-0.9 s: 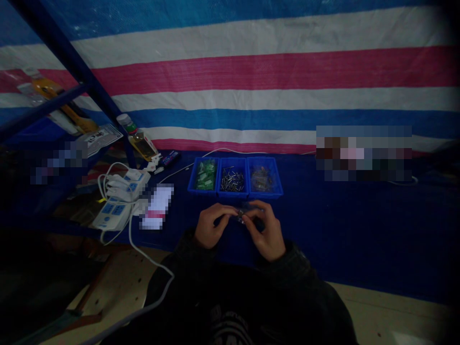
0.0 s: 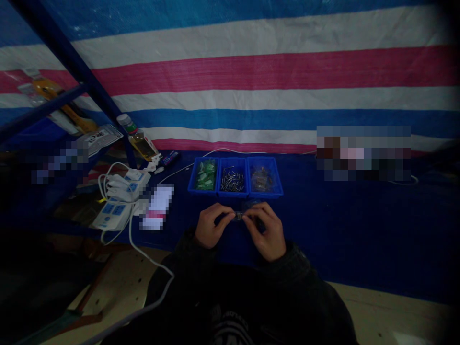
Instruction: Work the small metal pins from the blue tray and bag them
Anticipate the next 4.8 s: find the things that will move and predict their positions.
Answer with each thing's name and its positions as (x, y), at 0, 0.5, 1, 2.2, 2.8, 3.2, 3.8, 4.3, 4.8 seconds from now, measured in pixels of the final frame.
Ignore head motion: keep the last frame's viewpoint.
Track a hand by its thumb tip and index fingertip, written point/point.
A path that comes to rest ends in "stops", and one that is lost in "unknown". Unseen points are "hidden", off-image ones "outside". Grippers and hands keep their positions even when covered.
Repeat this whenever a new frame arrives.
left hand: (234, 215)/(235, 217) (232, 214)/(236, 217) (236, 216)/(235, 215) (248, 228)/(246, 209) (251, 222)/(248, 205) (244, 216)/(245, 216) (244, 217)/(244, 212) (238, 209)/(238, 211) (241, 209)/(241, 206)
right hand: (247, 217)/(244, 219) (247, 218)/(241, 217) (246, 218)/(242, 216) (256, 211)/(250, 205) (258, 210)/(251, 209) (263, 209)/(257, 209) (263, 208)/(257, 208) (250, 210)/(251, 206) (250, 211)/(242, 208)

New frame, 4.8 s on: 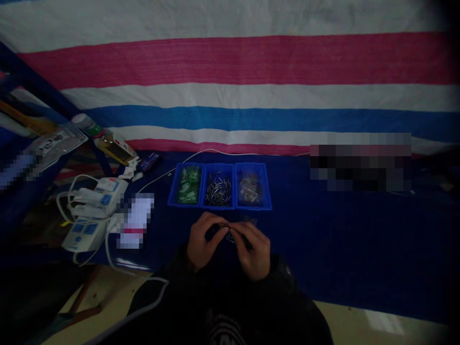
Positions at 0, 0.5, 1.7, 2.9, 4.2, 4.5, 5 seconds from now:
small clear plastic bag of pins: (230, 233) (230, 230) (226, 234) (227, 234) (227, 233) (227, 235) (242, 252)
left hand: (226, 229)/(226, 224) (228, 233)/(228, 236) (222, 234)/(224, 235) (224, 234)/(226, 232) (221, 232)/(221, 237) (220, 232)/(225, 231) (216, 231)/(225, 238)
right hand: (235, 232)/(228, 229) (235, 232)/(239, 222) (231, 237)/(228, 237) (231, 238)/(229, 240) (232, 237)/(231, 241) (233, 237)/(230, 234) (257, 241)/(244, 251)

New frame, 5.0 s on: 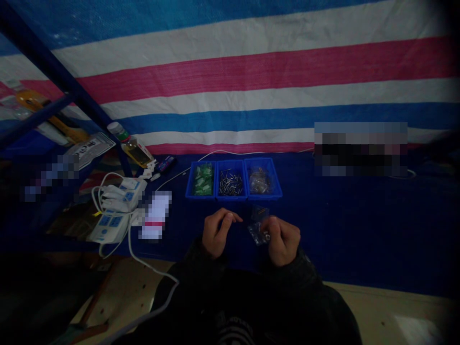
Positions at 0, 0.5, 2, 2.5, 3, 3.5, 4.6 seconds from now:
small clear plastic bag of pins: hidden hidden (256, 220) (246, 216) stops
left hand: (232, 214)/(240, 222) (253, 231)/(255, 214) (246, 217)/(249, 218) (243, 216)/(246, 214) (241, 215)/(243, 215) (242, 216)/(243, 219) (243, 218)/(245, 219)
right hand: (271, 220)/(260, 232) (262, 214)/(255, 204) (273, 213)/(261, 213) (250, 217)/(247, 217) stops

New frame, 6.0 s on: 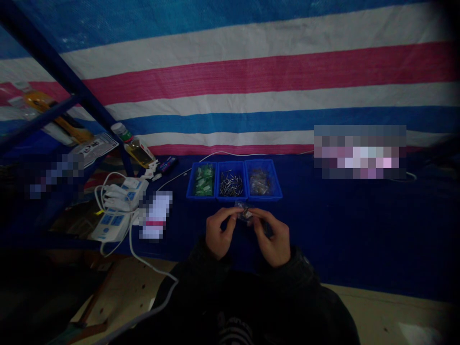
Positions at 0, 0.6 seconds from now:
left hand: (235, 216)/(243, 211) (241, 217)/(241, 221)
right hand: (254, 220)/(249, 212) (251, 220)/(249, 222)

